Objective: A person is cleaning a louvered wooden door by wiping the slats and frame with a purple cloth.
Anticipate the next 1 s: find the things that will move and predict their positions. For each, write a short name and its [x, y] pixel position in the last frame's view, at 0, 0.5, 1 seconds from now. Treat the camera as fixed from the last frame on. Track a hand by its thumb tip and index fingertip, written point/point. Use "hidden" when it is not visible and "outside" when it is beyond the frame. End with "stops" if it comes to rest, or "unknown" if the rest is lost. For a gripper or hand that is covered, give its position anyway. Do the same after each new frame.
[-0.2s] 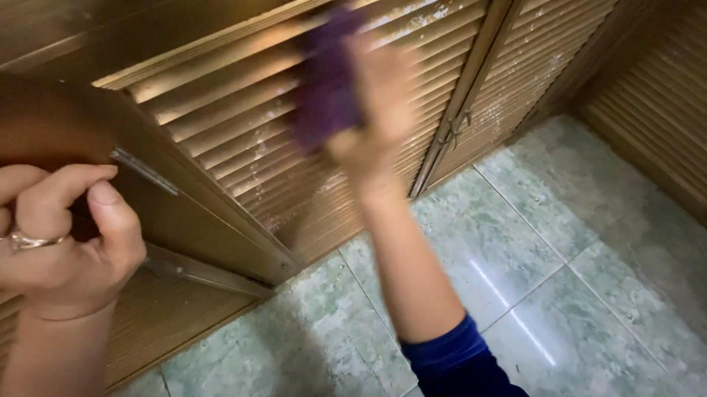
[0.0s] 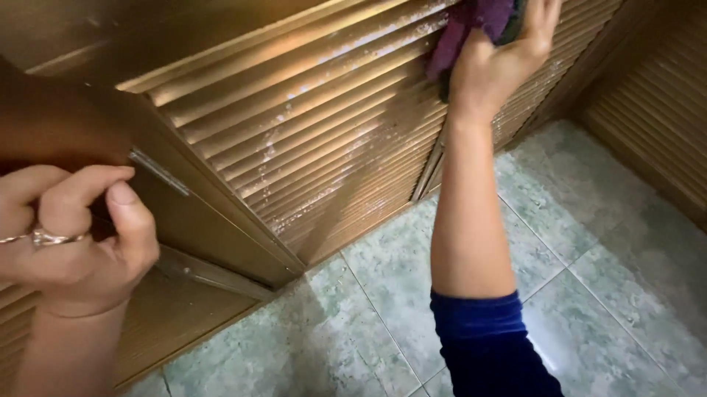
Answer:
purple cloth bunched with a dark scouring pad: [473, 31] [202, 160] [467, 38]
left hand: [105, 178]/[117, 165] [113, 177]/[129, 174] [123, 176]/[137, 165]
right hand: [494, 22]/outside [197, 163]/[213, 124] [466, 34]/[480, 4]

